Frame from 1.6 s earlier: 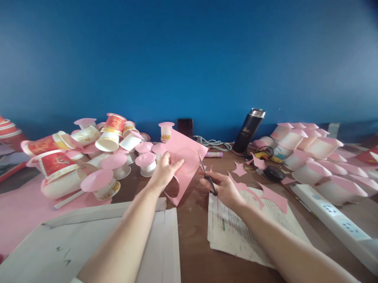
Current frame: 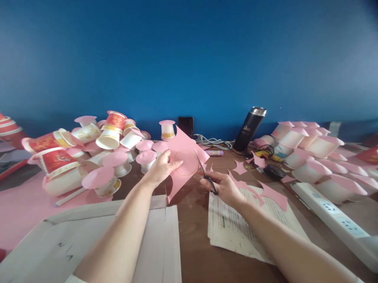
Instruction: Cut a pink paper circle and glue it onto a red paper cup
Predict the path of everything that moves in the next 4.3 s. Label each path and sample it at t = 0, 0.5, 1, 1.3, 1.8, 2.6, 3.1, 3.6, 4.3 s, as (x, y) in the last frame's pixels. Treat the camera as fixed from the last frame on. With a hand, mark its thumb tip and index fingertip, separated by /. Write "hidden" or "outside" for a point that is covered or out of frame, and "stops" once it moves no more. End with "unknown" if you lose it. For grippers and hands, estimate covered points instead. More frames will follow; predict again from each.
pink paper with traced circle: (187, 162) (185, 163) (185, 163) (186, 163) (184, 164) (185, 166) (184, 167) (185, 171) (183, 174)
left hand: (182, 161)/(169, 161) (182, 163)/(167, 162) (183, 164)/(170, 163) (182, 164)/(169, 163) (180, 164)/(174, 153) (182, 166)/(179, 157) (180, 166)/(178, 152) (182, 169)/(180, 154) (180, 170)/(179, 154)
right hand: (201, 179)/(197, 174) (200, 181)/(196, 175) (201, 182)/(196, 174) (201, 182)/(197, 175) (200, 182)/(197, 176) (200, 183)/(196, 178) (200, 184)/(196, 178) (199, 185)/(197, 184) (200, 186)/(198, 189)

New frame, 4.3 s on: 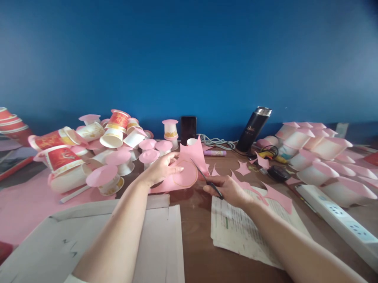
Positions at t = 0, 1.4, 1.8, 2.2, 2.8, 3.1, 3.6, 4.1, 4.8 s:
pink paper with traced circle: (187, 173) (185, 177) (184, 179) (186, 183) (185, 184) (185, 183) (204, 154) (200, 155) (194, 158)
black-handled scissors: (208, 182) (207, 184) (208, 186) (207, 187) (208, 188) (207, 188) (220, 170) (219, 170) (214, 174)
left hand: (183, 169)/(182, 153) (184, 173)/(185, 159) (184, 175)/(187, 160) (186, 179)/(188, 163) (184, 180)/(187, 164) (184, 175)/(187, 160) (204, 166)/(203, 183) (196, 158)/(193, 157) (196, 158)/(193, 155)
right hand: (204, 186)/(202, 189) (204, 192)/(199, 186) (204, 192)/(202, 194) (204, 193)/(200, 194) (204, 195)/(202, 197) (205, 194)/(201, 194) (218, 171)/(214, 178) (216, 173)/(211, 175) (211, 178)/(204, 173)

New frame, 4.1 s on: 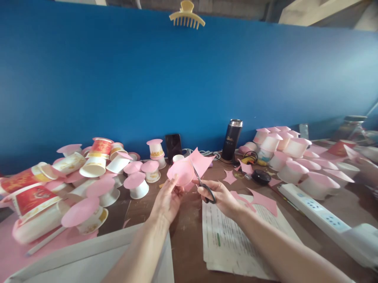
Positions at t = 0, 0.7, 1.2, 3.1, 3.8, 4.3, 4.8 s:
pink paper with traced circle: (184, 172) (178, 176) stops
black-handled scissors: (202, 186) (199, 190) stops
right hand: (199, 189)/(196, 191) (195, 195)/(190, 190) (194, 195)/(190, 191) (192, 197)/(188, 190) (194, 196)/(190, 192) (192, 198)/(196, 201) (193, 196)/(196, 200)

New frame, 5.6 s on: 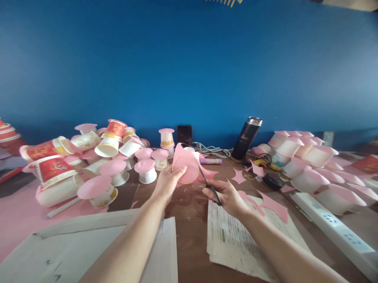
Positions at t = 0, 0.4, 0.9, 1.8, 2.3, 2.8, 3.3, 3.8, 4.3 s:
left hand: (187, 166)/(189, 166) (190, 169)/(190, 169) (189, 169)/(189, 168) (188, 167)/(188, 167) (185, 165)/(186, 163) (191, 168)/(189, 169) (194, 170)/(193, 168) (192, 169)/(192, 167) (191, 168)/(190, 166)

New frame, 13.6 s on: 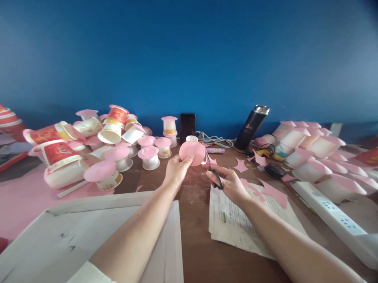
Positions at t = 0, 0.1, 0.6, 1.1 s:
right hand: (207, 172)/(202, 168) (207, 172)/(203, 169) (208, 172)/(203, 169) (208, 173)/(206, 175)

